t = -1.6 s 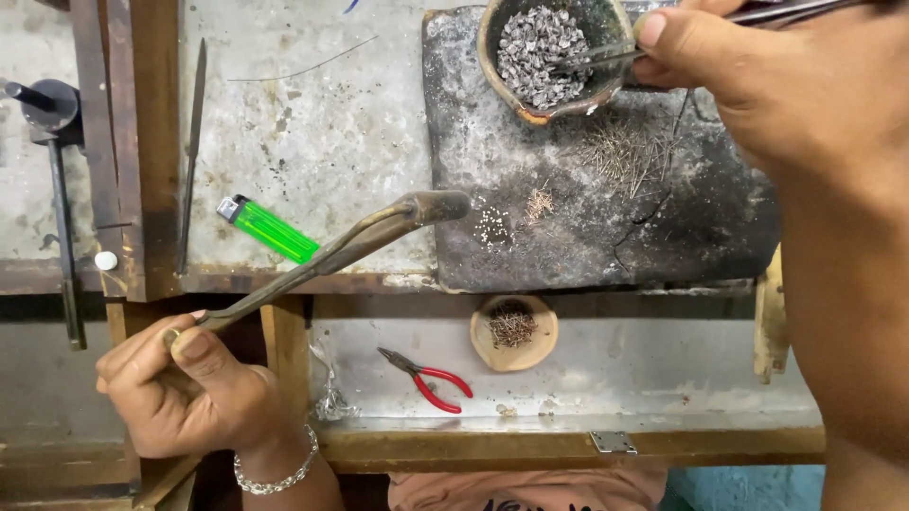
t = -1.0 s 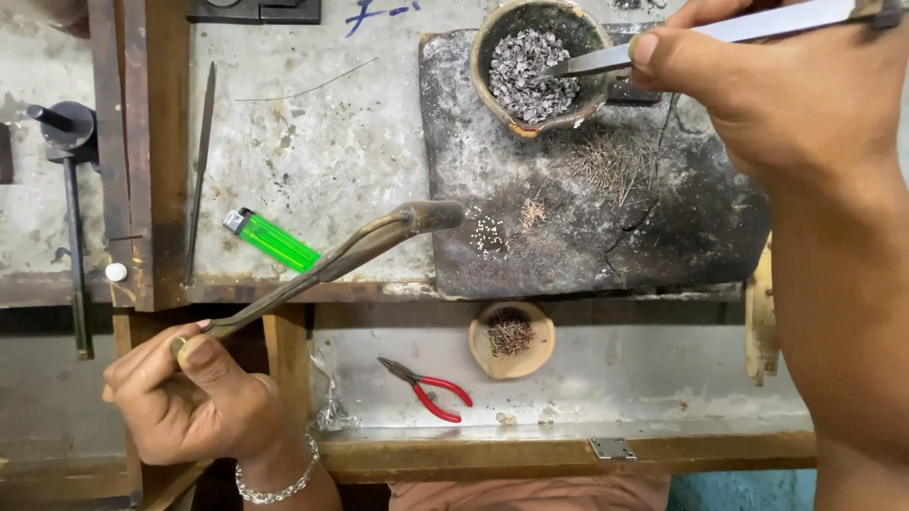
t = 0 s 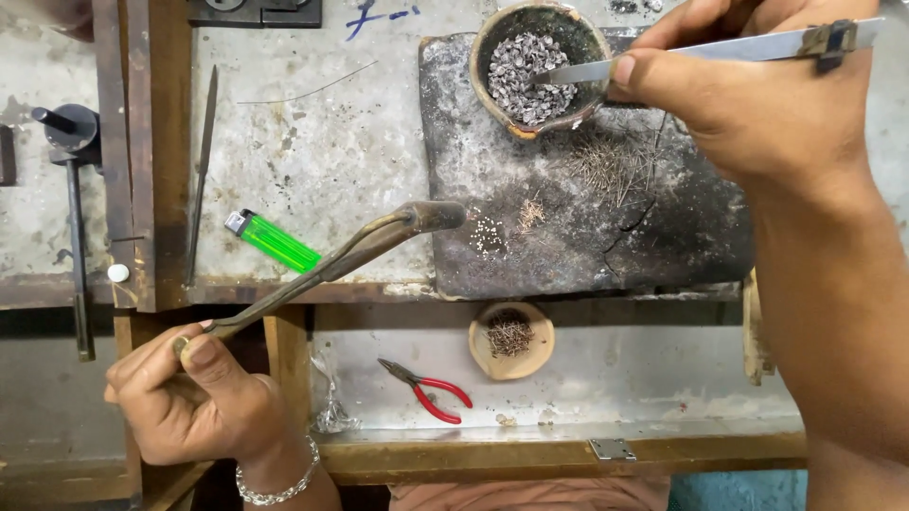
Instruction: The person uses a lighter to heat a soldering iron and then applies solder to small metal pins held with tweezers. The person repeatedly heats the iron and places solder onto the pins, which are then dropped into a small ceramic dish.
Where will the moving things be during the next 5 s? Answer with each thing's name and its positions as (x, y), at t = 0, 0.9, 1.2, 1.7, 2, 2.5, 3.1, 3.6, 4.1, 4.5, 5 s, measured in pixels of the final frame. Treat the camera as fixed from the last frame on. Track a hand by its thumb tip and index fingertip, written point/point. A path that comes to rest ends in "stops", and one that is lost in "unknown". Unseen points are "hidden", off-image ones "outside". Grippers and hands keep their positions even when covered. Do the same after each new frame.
brass soldering torch: (330, 267) (333, 272) (335, 274) (362, 296) (366, 298) (381, 307) (380, 306) (383, 304) (388, 305) (390, 304) (381, 303)
long steel tweezers: (706, 55) (696, 256) (688, 282) (658, 311) (654, 312) (665, 321) stops
left hand: (189, 335)/(195, 337) (193, 337)/(203, 337) (195, 335)/(208, 336) (225, 333)/(223, 336) (229, 330)/(230, 331) (252, 328)/(243, 331) (255, 327)/(242, 333) (258, 323)/(246, 327) (262, 321)/(253, 328) (264, 322)/(253, 326) (258, 324)/(244, 331)
right hand: (609, 59)/(640, 55) (651, 252)/(715, 233) (653, 282)/(713, 264) (635, 320)/(685, 312) (628, 321)/(680, 317) (640, 330)/(690, 318) (637, 327)/(689, 318) (629, 329)/(680, 320) (633, 332)/(683, 321) stops

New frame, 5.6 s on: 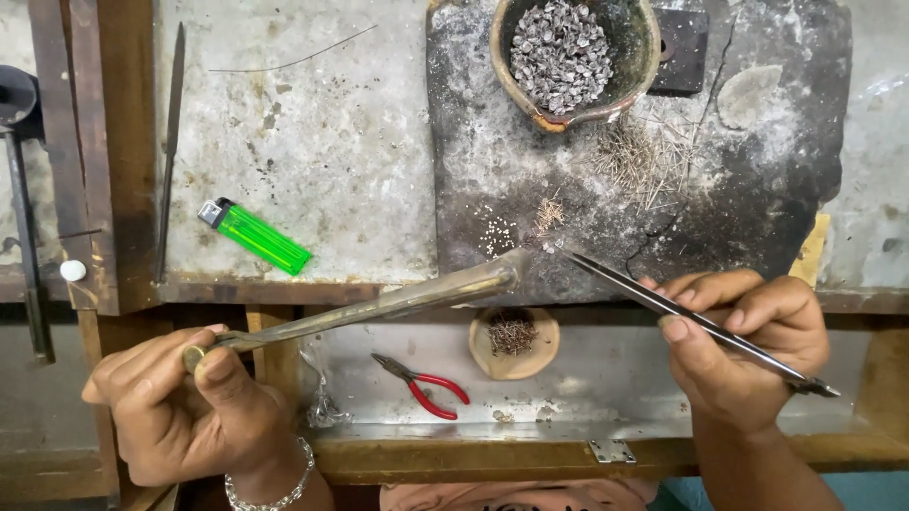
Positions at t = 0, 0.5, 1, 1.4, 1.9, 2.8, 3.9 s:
brass soldering torch: (361, 309) (361, 310) (358, 309) (358, 307) (373, 304) (378, 323) (376, 322)
long steel tweezers: (699, 322) (678, 316) (682, 334) (681, 331) (686, 396) (685, 335) (684, 345)
left hand: (207, 347)/(202, 343) (204, 350)/(200, 349) (207, 350)/(203, 346) (212, 346)/(202, 343) (232, 343)/(219, 348) (230, 360)/(218, 360) (228, 357)/(217, 355)
right hand: (672, 328)/(735, 325) (649, 317)/(716, 330) (644, 332)/(709, 352) (642, 331)/(704, 345) (661, 402)/(718, 420) (661, 344)/(712, 357) (663, 349)/(713, 365)

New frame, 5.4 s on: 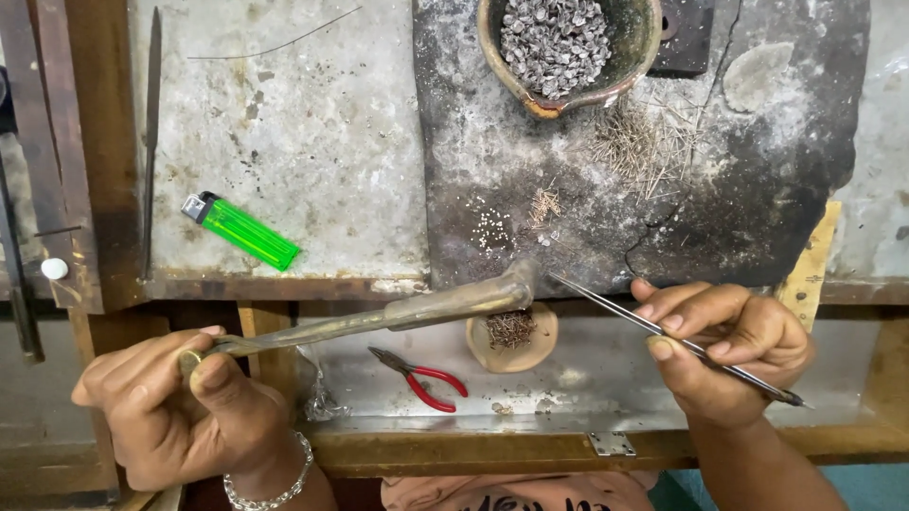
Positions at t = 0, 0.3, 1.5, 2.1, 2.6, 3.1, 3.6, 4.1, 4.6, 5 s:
brass soldering torch: (361, 321) (377, 323) (383, 317) (382, 316) (381, 317) (360, 319) (366, 324) (377, 319) stops
left hand: (210, 358)/(201, 353) (223, 352)/(214, 348) (230, 342)/(220, 343) (227, 344)/(220, 344) (228, 345)/(220, 344) (211, 349)/(203, 348) (216, 352)/(205, 349) (225, 345)/(217, 345) (219, 348)/(209, 346) (221, 344)/(214, 340)

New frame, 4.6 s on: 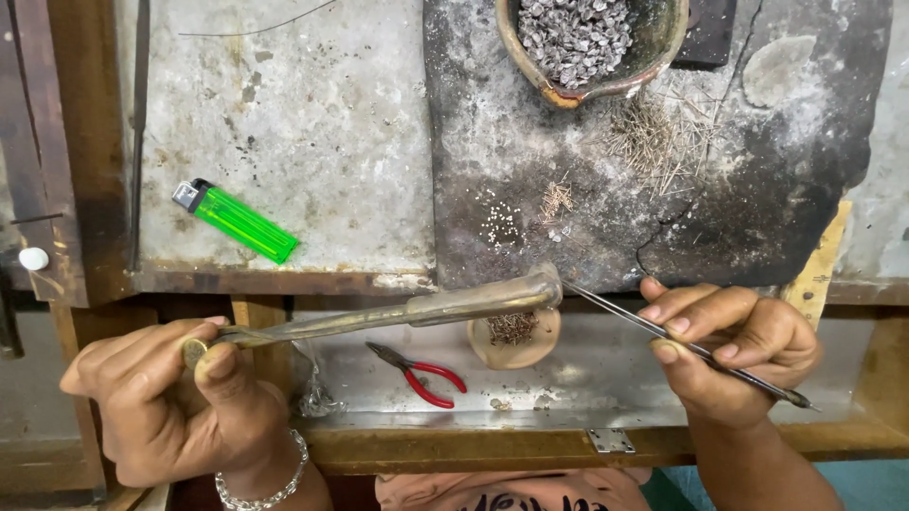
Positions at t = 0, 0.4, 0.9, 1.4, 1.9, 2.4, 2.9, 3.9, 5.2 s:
brass soldering torch: (378, 317) (383, 315) (374, 315) (356, 309) (357, 310) (354, 299) (347, 298) (350, 289) (370, 308)
long steel tweezers: (689, 346) (690, 348) (687, 347) (682, 345) (685, 341) (710, 323) (726, 340) (760, 319) (703, 313)
left hand: (216, 345)/(204, 342) (219, 340)/(210, 336) (212, 344)/(197, 342) (193, 345)/(185, 345) (195, 344)/(190, 343) (199, 340)/(189, 338) (188, 348)/(181, 341) (184, 342)/(183, 348) (214, 342)/(204, 336)
right hand: (666, 353)/(719, 360) (667, 353)/(720, 362) (665, 354)/(721, 361) (664, 354)/(720, 365) (664, 356)/(720, 357) (684, 331)/(747, 342) (693, 349)/(751, 348) (742, 301)/(787, 315) (679, 309)/(748, 323)

